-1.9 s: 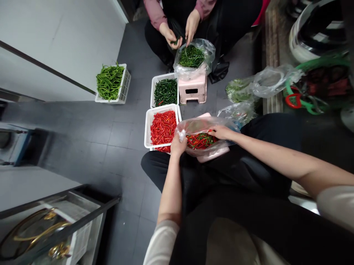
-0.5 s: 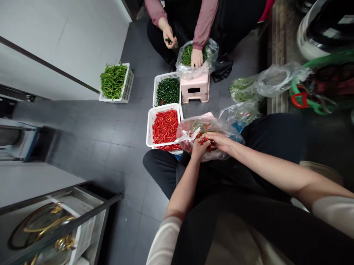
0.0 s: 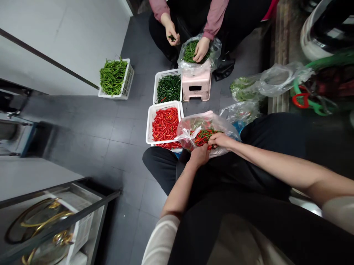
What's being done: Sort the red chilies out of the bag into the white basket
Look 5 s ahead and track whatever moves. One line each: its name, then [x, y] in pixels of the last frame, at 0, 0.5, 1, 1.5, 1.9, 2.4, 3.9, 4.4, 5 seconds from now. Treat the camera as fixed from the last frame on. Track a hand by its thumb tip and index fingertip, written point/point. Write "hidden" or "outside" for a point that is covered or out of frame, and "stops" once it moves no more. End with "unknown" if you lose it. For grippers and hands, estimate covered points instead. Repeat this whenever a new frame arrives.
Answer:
small handful of red chilies: hidden [194, 152] [198, 142] [199, 142] [197, 139] hidden [167, 129] hidden hidden
left hand: [209, 151]/[208, 149] [198, 152]/[197, 154] [206, 139]/[204, 142] [210, 141]/[207, 140] [207, 137]/[202, 134] unknown
right hand: [208, 143]/[211, 146] [199, 142]/[194, 139] [209, 135]/[208, 134] [211, 134]/[208, 129] [206, 141]/[209, 141] [205, 142]/[204, 141] [209, 142]/[213, 142] [200, 144]/[195, 141] [213, 132]/[206, 129]

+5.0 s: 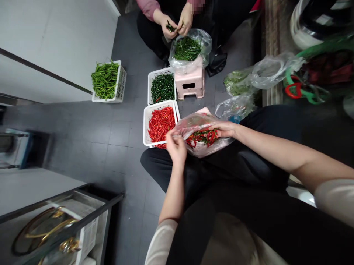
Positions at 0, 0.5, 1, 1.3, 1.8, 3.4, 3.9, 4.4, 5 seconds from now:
handful of red chilies: hidden [198, 136] [197, 139] [197, 141] [200, 142] [188, 141] [194, 137] [197, 142] [198, 142]
left hand: [181, 136]/[177, 129] [204, 137]/[204, 135] [204, 139]/[200, 132] [208, 146]/[196, 128] [209, 147]/[205, 131] [193, 145]/[192, 142] [203, 143]/[199, 139] [201, 142]/[202, 140] [202, 144]/[202, 143]
right hand: [208, 130]/[201, 127] [206, 128]/[202, 130] [202, 135]/[205, 135] [201, 140]/[202, 139] [204, 141]/[207, 140] unknown

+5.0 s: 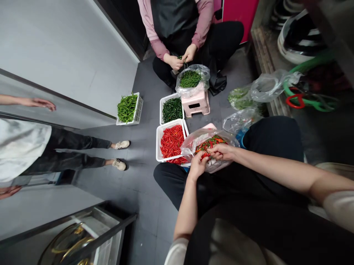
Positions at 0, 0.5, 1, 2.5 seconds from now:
handful of red chilies: [204, 155] [199, 153] [189, 158] [195, 151]
left hand: [208, 157]/[208, 156] [203, 147]/[203, 152] [191, 151]/[193, 156] [199, 147]/[197, 144]
right hand: [205, 151]/[213, 152] [208, 150]/[211, 153] [207, 157]/[207, 160] [207, 149]/[215, 150]

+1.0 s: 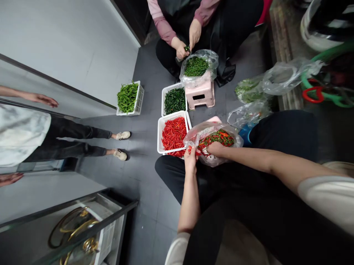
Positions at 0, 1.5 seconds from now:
handful of red chilies: [192, 151] [198, 144]
left hand: [194, 145]/[196, 150] [203, 140]/[201, 137]
right hand: [210, 151]/[209, 153] [211, 142]/[220, 144]

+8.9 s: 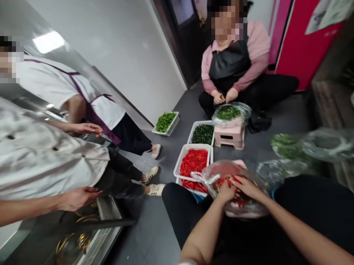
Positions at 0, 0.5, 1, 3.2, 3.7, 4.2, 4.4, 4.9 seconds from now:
clear plastic bag of red chilies: [235, 188] [234, 181] [232, 181] hidden hidden [234, 180] stops
handful of red chilies: [229, 184] [226, 185] [228, 188] hidden hidden [219, 179] [221, 181] [221, 184]
left hand: [239, 182]/[238, 179] [226, 176]/[229, 178] [227, 179]/[232, 179] unknown
right hand: [231, 176]/[232, 179] [235, 175]/[239, 181] [233, 186]/[232, 189] unknown

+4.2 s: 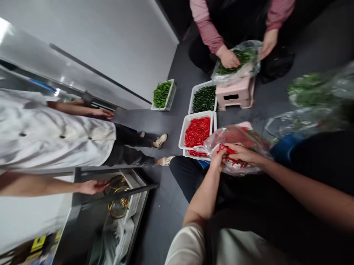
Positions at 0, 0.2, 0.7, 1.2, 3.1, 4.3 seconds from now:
clear plastic bag of red chilies: [238, 149] [240, 151] [240, 149] [240, 150] [230, 149] hidden
left hand: [224, 147]/[224, 148] [226, 149]/[225, 150] [225, 147]/[226, 151] [227, 148]/[226, 150] [201, 145]/[204, 144] [235, 160]/[236, 147]
right hand: [229, 158]/[224, 150] [228, 153]/[222, 149] [226, 153]/[233, 158] [228, 153]/[233, 156] [230, 150]/[231, 150] unknown

